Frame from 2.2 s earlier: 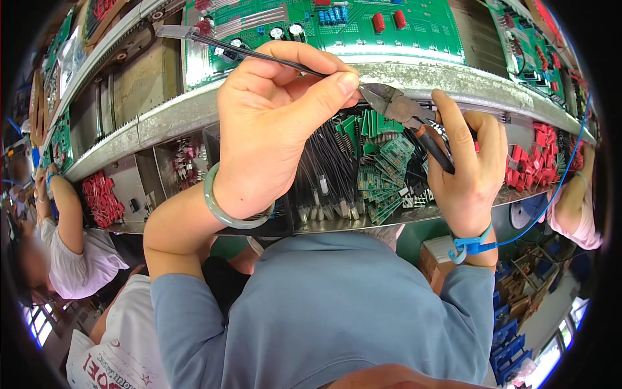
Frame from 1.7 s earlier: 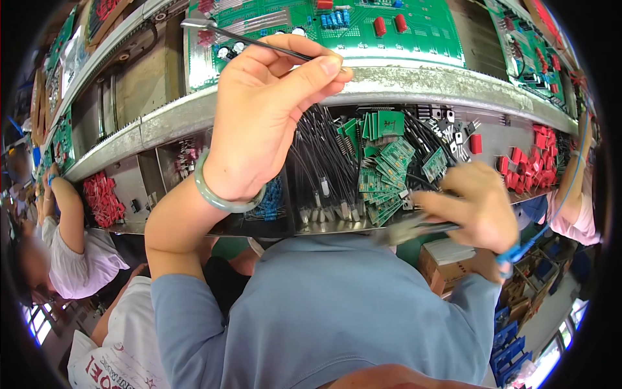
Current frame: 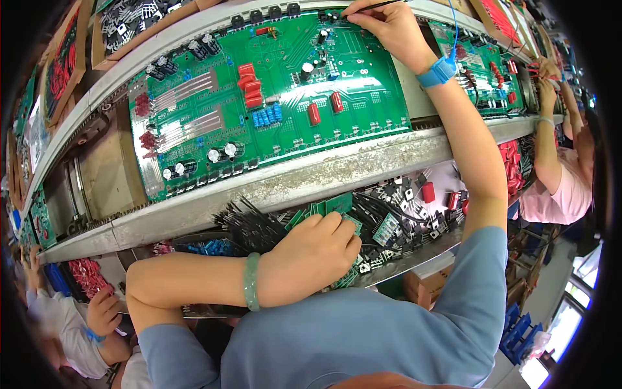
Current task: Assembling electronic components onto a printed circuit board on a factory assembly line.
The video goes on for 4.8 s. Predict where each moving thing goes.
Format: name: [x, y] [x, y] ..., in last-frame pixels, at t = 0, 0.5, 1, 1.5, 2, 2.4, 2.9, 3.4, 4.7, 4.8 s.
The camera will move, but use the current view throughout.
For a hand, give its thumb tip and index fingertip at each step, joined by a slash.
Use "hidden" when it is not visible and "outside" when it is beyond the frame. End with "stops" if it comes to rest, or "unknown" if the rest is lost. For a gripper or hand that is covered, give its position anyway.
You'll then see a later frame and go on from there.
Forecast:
black wire sensor with metal tip: hidden [374, 7] [370, 6] [354, 8] hidden hidden hidden hidden hidden hidden
small green daughter board: [338, 204] [338, 204] [338, 204] [338, 204] [338, 204] [337, 206] [334, 194] [330, 17] hidden hidden
left hand: [333, 257]/[349, 240] [333, 255]/[349, 239] [332, 255]/[348, 240] [333, 256]/[346, 240] [335, 255]/[341, 245] [330, 257]/[336, 251] [318, 206]/[328, 185] [337, 20]/[343, 8] [365, 7]/[363, 0] [371, 5]/outside

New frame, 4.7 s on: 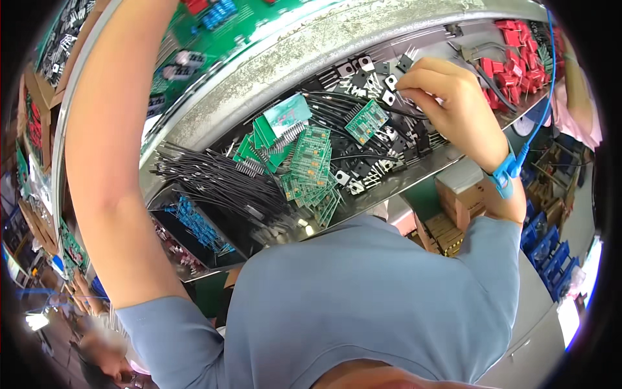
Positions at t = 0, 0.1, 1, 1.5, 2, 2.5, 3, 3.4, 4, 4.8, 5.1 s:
black power transistor: hidden [382, 82] outside stops
black power transistor: hidden hidden [408, 55] [415, 56] outside outside outside stops
black power transistor: hidden hidden hidden hidden hidden hidden hidden [449, 105] [443, 37] outside outside
left hand: outside outside [385, 95]/[388, 94] [400, 97]/[411, 86] outside outside outside [412, 39]/[411, 28] [395, 104]/[408, 96] outside outside
right hand: [410, 91]/[406, 83] [395, 89]/[388, 76] outside outside [424, 155]/[417, 131] [398, 154]/[403, 131] [429, 123]/[430, 111] [448, 113]/[449, 95] [436, 22]/[439, 25] outside [428, 7]/outside

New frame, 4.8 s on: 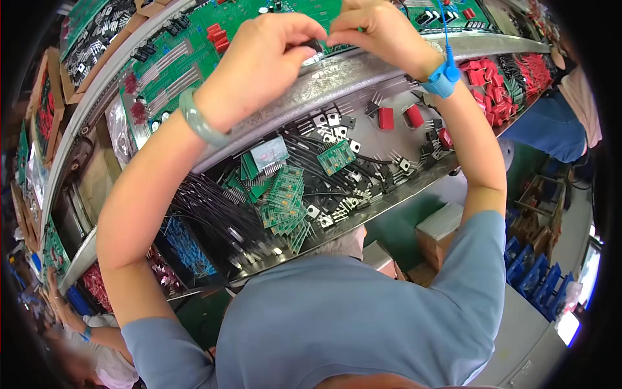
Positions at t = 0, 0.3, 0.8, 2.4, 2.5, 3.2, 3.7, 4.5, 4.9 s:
black power transistor: [330, 41] [340, 42] [340, 42] [305, 55] stops
black power transistor: hidden hidden hidden hidden hidden [403, 167] [402, 162] [395, 99] [272, 61]
black power transistor: [313, 47] hidden hidden hidden hidden [331, 61] hidden hidden hidden
left hand: [310, 50]/[321, 35] [316, 47]/[310, 38] [339, 46]/[324, 45] [380, 171]/[385, 167] [380, 172]/[385, 168] [326, 76]/[333, 62] [289, 55]/[274, 54] [314, 96]/[295, 82] [362, 198]/[364, 193]
right hand: [333, 45]/[334, 36] [389, 64]/[386, 48] [417, 137]/[415, 120] [316, 53]/[311, 48] [318, 56]/[313, 51] [408, 173]/[405, 156] [404, 162]/[401, 155] [402, 112]/[389, 89] [286, 57]/[267, 52]

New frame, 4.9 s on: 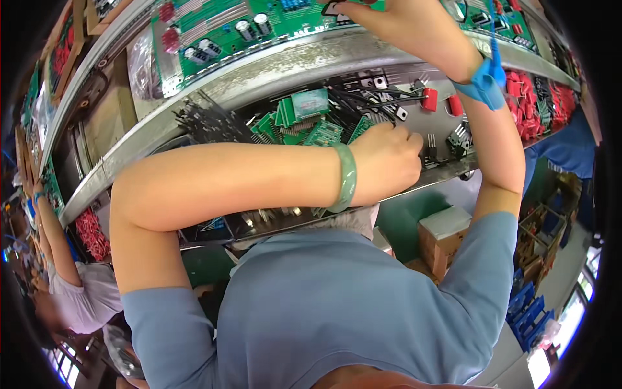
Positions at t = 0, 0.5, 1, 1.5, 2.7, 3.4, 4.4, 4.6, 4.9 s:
black power transistor: [332, 9] [336, 11] [340, 13] stops
black power transistor: hidden hidden [421, 88] [316, 11] hidden [299, 22] stops
red film capacitor: hidden hidden hidden [500, 108] [519, 66] outside outside stops
left hand: [391, 172]/[393, 167] [361, 172]/[363, 168] [399, 127]/[399, 122] [318, 21]/[323, 9] [364, 53]/[375, 37] [423, 122]/[428, 116] [444, 127]/[437, 120] [444, 125]/[435, 120] [438, 128]/[438, 119]
right hand: [350, 7]/outside [333, 16]/[317, 13] [449, 124]/[448, 110] [496, 114]/[500, 96] [510, 65]/[508, 47] outside outside outside outside

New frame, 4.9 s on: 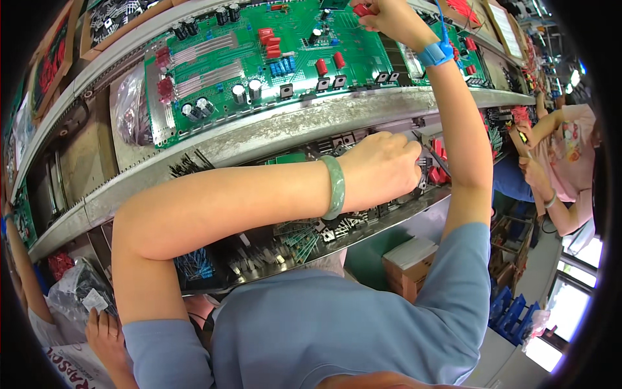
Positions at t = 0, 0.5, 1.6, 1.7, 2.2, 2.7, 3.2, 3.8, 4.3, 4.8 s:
red film capacitor: hidden hidden [322, 126] [325, 126] [404, 75] [361, 10] [356, 6] [348, 6] [354, 19] [360, 18]
left hand: [397, 176]/[398, 168] [382, 174]/[389, 170] [331, 127]/[325, 114] [330, 125]/[329, 120] [337, 140]/[326, 135] [280, 218]/[286, 204] [281, 220]/[287, 201] [282, 217]/[284, 203] [274, 221]/[278, 214] [135, 179]/[128, 160]
right hand: [363, 20]/[358, 12] [351, 19]/[355, 13] [359, 103]/[346, 81] [360, 94]/[346, 70] [402, 73]/[393, 42] [359, 21]/[355, 1] [350, 15]/[348, 1] [351, 19]/[349, 6] [347, 27]/[343, 6] [448, 143]/[448, 138]

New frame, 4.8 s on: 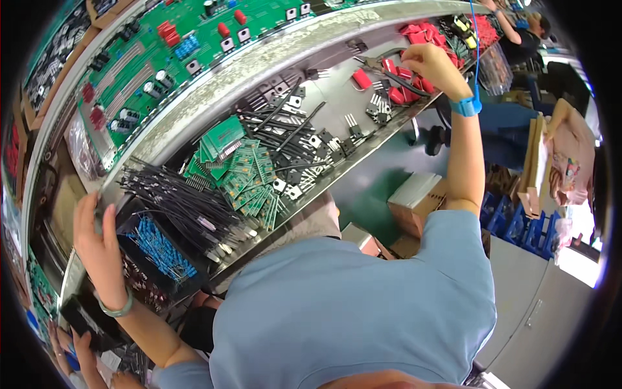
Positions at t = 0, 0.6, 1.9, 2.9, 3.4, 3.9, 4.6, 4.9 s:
large green circuit board: [180, 44] [180, 44] [180, 44] [180, 44] [180, 44] [193, 48] [236, 3] [236, 3]
left hand: [105, 207]/[93, 193] [110, 199]/[94, 179] [156, 176]/[122, 137] unknown
right hand: [404, 63]/[402, 58] [406, 40]/[407, 34] [303, 34]/[297, 27] [254, 10]/[248, 1] outside [216, 69]/[210, 64] [290, 115]/[283, 102] [293, 97]/[288, 89]

